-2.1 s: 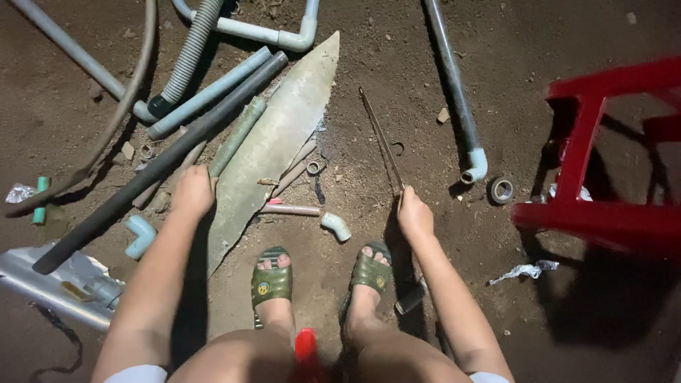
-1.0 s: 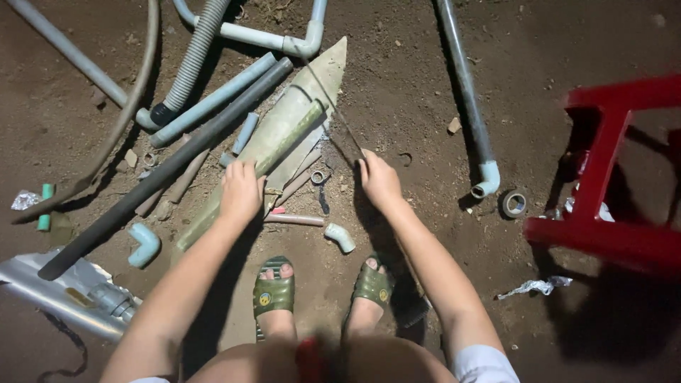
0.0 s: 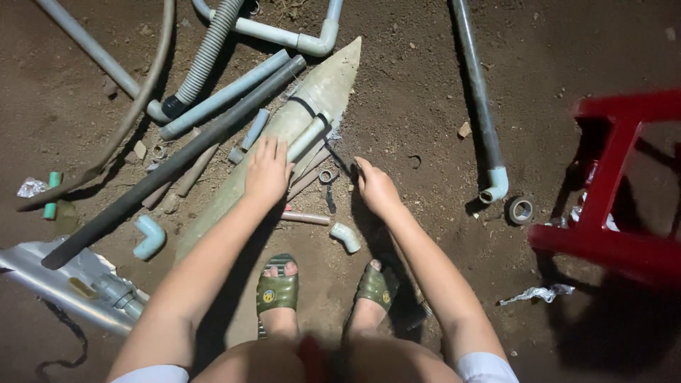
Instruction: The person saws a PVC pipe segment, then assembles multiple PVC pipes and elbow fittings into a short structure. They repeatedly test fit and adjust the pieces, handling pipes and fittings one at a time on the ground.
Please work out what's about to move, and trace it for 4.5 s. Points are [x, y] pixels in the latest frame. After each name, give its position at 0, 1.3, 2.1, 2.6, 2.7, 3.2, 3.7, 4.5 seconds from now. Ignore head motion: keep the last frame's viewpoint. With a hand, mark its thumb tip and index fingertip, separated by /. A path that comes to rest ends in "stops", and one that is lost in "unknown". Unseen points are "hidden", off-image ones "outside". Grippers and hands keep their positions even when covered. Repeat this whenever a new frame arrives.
hacksaw: [325, 131] [306, 112] [321, 125] [316, 114] [311, 111] [321, 118] [343, 150] [350, 159]
left hand: [292, 166]/[285, 143] [293, 163]/[288, 135] [307, 151]/[297, 127] stops
right hand: [361, 177]/[357, 160] [342, 155]/[341, 149] [354, 169]/[354, 167] [348, 158]/[347, 156] [345, 156]/[345, 151] [353, 163]/[356, 165] [375, 192]/[379, 194] [381, 212]/[383, 213]

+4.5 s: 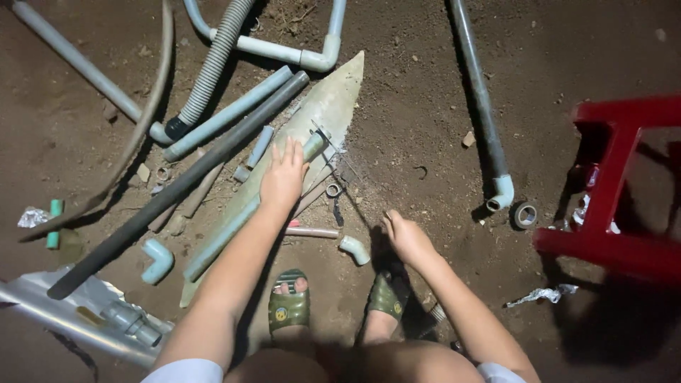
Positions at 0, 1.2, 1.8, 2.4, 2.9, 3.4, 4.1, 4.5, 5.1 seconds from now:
hacksaw: [351, 170] [356, 167] [360, 173] [358, 174] [355, 170] [339, 152] [358, 175] [323, 131] [329, 139]
right hand: [385, 223]/[387, 223] [391, 217]/[393, 215] [393, 220]/[397, 219] [396, 225]/[399, 222] [388, 220]/[390, 218] [371, 201]/[374, 201] [388, 226]/[393, 227] [358, 175]/[361, 175] [357, 184]/[360, 185]

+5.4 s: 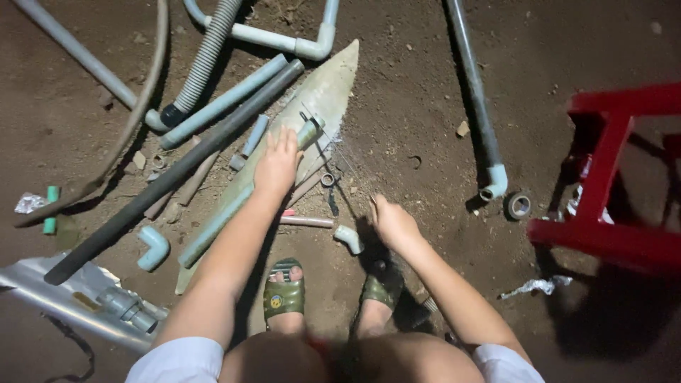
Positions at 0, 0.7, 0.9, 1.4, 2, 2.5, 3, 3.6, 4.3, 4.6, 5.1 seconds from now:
hacksaw: [342, 160] [325, 130] [333, 141] [316, 125] [316, 120] [312, 115] [314, 119] [315, 124] [322, 135] [345, 163] [354, 173]
right hand: [370, 206]/[376, 208] [354, 174]/[359, 175] [366, 188]/[369, 188] [352, 170]/[355, 172] [352, 170]/[359, 178] [345, 159]/[354, 164] [345, 165]/[354, 170] [351, 175]/[357, 177] [357, 180]/[364, 183] [382, 214]/[389, 218] [387, 224]/[395, 227]

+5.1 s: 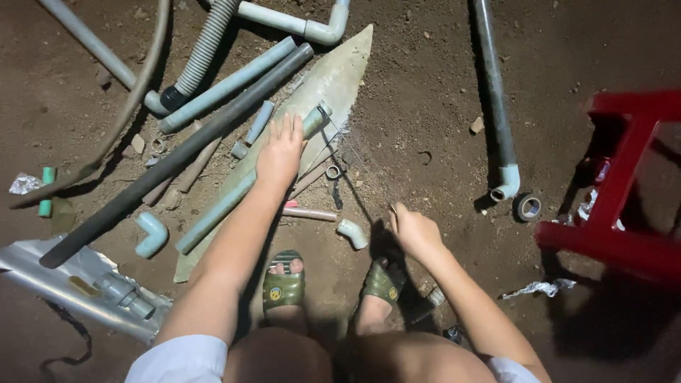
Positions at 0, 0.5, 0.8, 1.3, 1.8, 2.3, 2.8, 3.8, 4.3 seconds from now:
hacksaw: [360, 162] [348, 144] [323, 114] [340, 139] [354, 155] [350, 152] [340, 139] [311, 111] [307, 101]
right hand: [391, 216]/[399, 219] [383, 199]/[387, 201] [354, 164]/[359, 167] [373, 189]/[380, 193] [389, 212]/[395, 216] [383, 207]/[389, 209] [373, 193]/[379, 198] [348, 156]/[354, 162] [347, 152]/[352, 158]

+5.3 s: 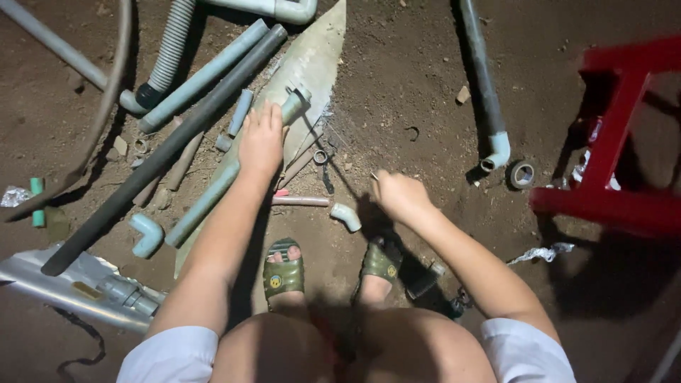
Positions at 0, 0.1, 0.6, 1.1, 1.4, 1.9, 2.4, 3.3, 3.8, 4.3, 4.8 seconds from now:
hacksaw: [335, 133] [312, 111] [331, 133] [339, 144] [293, 88] [305, 101] [332, 139] [293, 94] [294, 94] [324, 127] [338, 144]
right hand: [376, 183]/[385, 188] [350, 157]/[358, 162] [368, 186]/[376, 191] [376, 199]/[384, 204] [326, 136]/[332, 140] [349, 150]/[350, 153] [369, 191]/[375, 192] [335, 140]/[337, 144] [333, 142]/[338, 144] [361, 176]/[365, 177] [373, 198]/[378, 202]

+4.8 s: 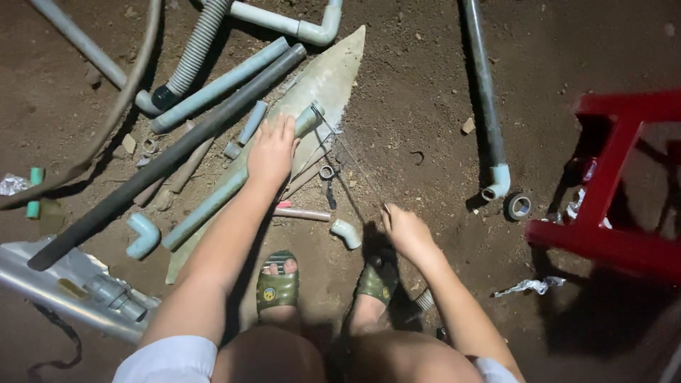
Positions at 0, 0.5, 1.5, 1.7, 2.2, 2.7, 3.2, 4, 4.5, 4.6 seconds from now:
hacksaw: [351, 160] [345, 150] [331, 127] [350, 158] [335, 141] [321, 120] [323, 127] [333, 145] [407, 173] [406, 174]
left hand: [299, 140]/[291, 117] [298, 141]/[289, 117] [297, 138]/[288, 116] [296, 140]/[286, 118] [297, 139]/[287, 116] [297, 139]/[288, 116] [297, 139]/[288, 116] [292, 140]/[282, 118] [280, 159]/[261, 139] [266, 166]/[246, 149]
right hand: [383, 215]/[387, 219] [379, 204]/[383, 212] [361, 173]/[367, 180] [385, 213]/[389, 218] [364, 192]/[369, 197] [351, 170]/[356, 173] [356, 177]/[359, 184] [367, 198]/[373, 202] [405, 236]/[405, 250] [403, 237]/[404, 248]

